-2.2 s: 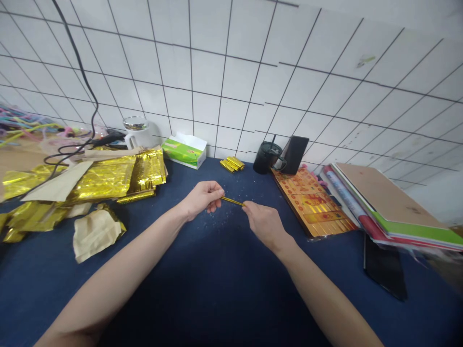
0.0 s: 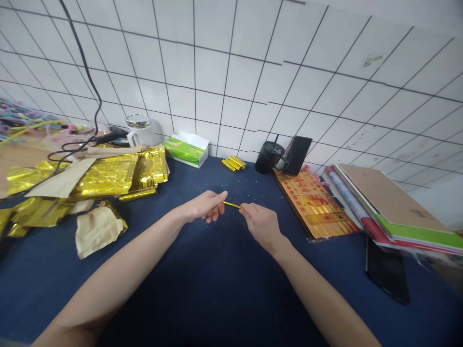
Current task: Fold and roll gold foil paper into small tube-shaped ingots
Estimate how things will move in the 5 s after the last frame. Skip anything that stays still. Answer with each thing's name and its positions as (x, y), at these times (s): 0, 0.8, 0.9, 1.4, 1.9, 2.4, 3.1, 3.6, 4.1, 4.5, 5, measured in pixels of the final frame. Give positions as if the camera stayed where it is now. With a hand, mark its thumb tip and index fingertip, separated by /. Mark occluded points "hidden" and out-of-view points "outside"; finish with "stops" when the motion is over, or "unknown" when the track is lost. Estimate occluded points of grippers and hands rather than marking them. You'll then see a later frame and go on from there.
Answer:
small folded gold foil tube: (232, 204) (233, 209) (233, 207) (232, 205) (236, 215) (233, 213) (234, 211) (231, 208) (231, 204) (227, 205) (226, 208)
left hand: (228, 192)/(221, 212) (229, 201)/(225, 210) (227, 197)/(222, 207) (227, 197)/(219, 207) (236, 211)/(228, 224) (233, 204)/(221, 216) (235, 207)/(225, 216) (233, 201)/(223, 211) (216, 181)/(208, 197) (243, 210)/(229, 218) (226, 192)/(211, 203)
right hand: (242, 210)/(239, 211) (238, 214)/(240, 227) (240, 213)/(241, 226) (240, 211)/(239, 208) (233, 218)/(233, 228) (234, 219)/(242, 227) (236, 216)/(237, 228) (238, 212)/(239, 225) (240, 209)/(244, 224) (233, 213)/(234, 229) (233, 213)/(234, 229)

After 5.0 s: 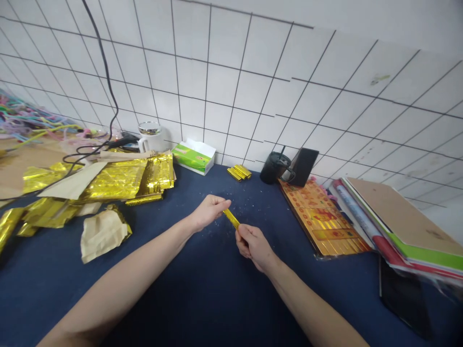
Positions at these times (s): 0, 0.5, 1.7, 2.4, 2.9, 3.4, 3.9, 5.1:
small folded gold foil tube: (231, 218) (233, 224) (231, 219) (232, 222) (239, 232) (226, 214) (236, 232) (236, 225)
left hand: (233, 201)/(217, 212) (242, 216)/(230, 226) (231, 200)/(218, 213) (233, 206)/(220, 214) (243, 215)/(230, 228) (223, 195)/(210, 204) (239, 210)/(228, 226) (235, 206)/(231, 212)

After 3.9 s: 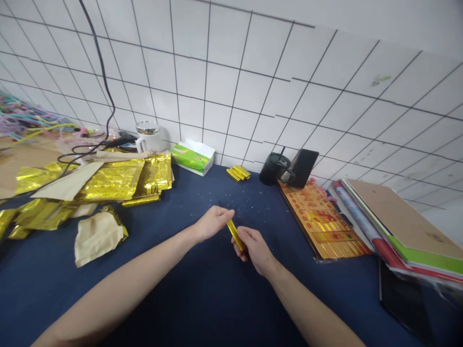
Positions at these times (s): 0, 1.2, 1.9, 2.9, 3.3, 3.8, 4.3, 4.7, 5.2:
small folded gold foil tube: (235, 235) (235, 228) (239, 222) (234, 217) (231, 216) (234, 218) (235, 204) (236, 207) (233, 219)
left hand: (238, 213)/(227, 228) (235, 209)/(230, 215) (236, 212)/(230, 207) (233, 214)/(232, 203) (232, 213)/(230, 203) (233, 214)/(230, 206) (229, 206)/(221, 204) (229, 205)/(222, 206) (232, 218)/(236, 216)
right hand: (237, 227)/(233, 242) (243, 224)/(233, 241) (244, 219)/(237, 230) (240, 214)/(239, 228) (236, 218)/(237, 217) (241, 218)/(238, 214) (249, 210)/(252, 208) (246, 213)/(246, 216) (246, 214)/(245, 218)

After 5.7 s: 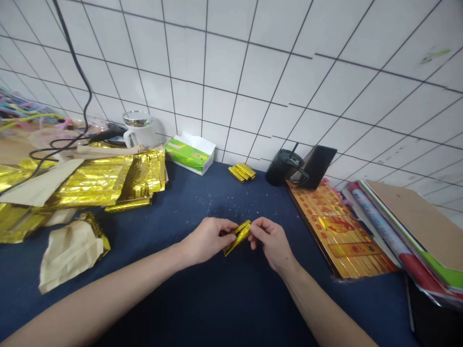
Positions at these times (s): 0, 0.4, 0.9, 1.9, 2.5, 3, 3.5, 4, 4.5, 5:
small folded gold foil tube: (237, 237) (238, 241) (240, 240) (246, 233) (237, 225) (236, 226) (236, 226) (236, 223) (242, 222) (245, 225)
left hand: (235, 237)/(245, 237) (236, 236)/(243, 238) (229, 241)/(247, 236) (233, 249)/(251, 229) (229, 240)/(243, 225) (230, 240)/(241, 222) (231, 238)/(240, 224) (236, 238)/(236, 213) (229, 235)/(239, 218) (229, 236)/(244, 223)
right hand: (250, 226)/(252, 233) (249, 228)/(251, 235) (250, 225)/(251, 232) (253, 222)/(259, 219) (239, 247)/(238, 216) (242, 242)/(238, 218) (240, 243)/(234, 222) (242, 245)/(237, 230) (258, 225)/(255, 219) (254, 225)/(252, 226)

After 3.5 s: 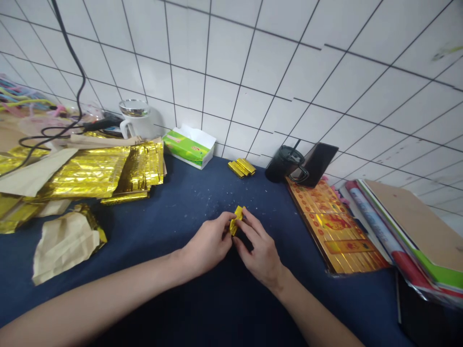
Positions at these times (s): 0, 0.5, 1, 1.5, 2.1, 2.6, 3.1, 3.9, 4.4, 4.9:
small folded gold foil tube: (236, 221) (236, 218) (242, 217) (245, 220) (241, 226) (241, 226) (239, 230) (242, 227) (241, 224) (240, 223)
left hand: (230, 233)/(240, 219) (235, 233)/(236, 208) (228, 230)/(239, 214) (229, 231)/(244, 219) (229, 233)/(243, 221) (231, 233)/(243, 222) (232, 229)/(241, 224) (234, 235)/(248, 225) (236, 231)/(240, 220) (235, 226)/(238, 220)
right hand: (239, 238)/(234, 217) (242, 240)/(237, 225) (258, 221)/(256, 215) (254, 221)/(252, 221) (245, 228)/(246, 234) (245, 226)/(248, 235) (242, 229)/(243, 233) (248, 224)/(246, 229) (251, 223)/(250, 223) (250, 223)/(250, 226)

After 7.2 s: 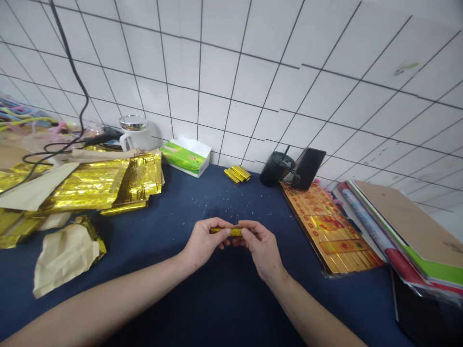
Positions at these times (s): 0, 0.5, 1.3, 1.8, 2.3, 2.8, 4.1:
small folded gold foil tube: (227, 231) (232, 226) (233, 222) (240, 221) (233, 223) (232, 226) (232, 230)
left hand: (233, 230)/(234, 229) (233, 227)/(232, 222) (223, 215)/(224, 216) (235, 227)/(233, 215) (230, 226)/(228, 220) (229, 227)/(227, 220) (228, 233)/(225, 223)
right hand: (243, 230)/(240, 225) (246, 230)/(245, 224) (248, 231)/(253, 212) (253, 227)/(252, 219) (247, 225)/(244, 219) (243, 229)/(242, 223) (242, 238)/(242, 228)

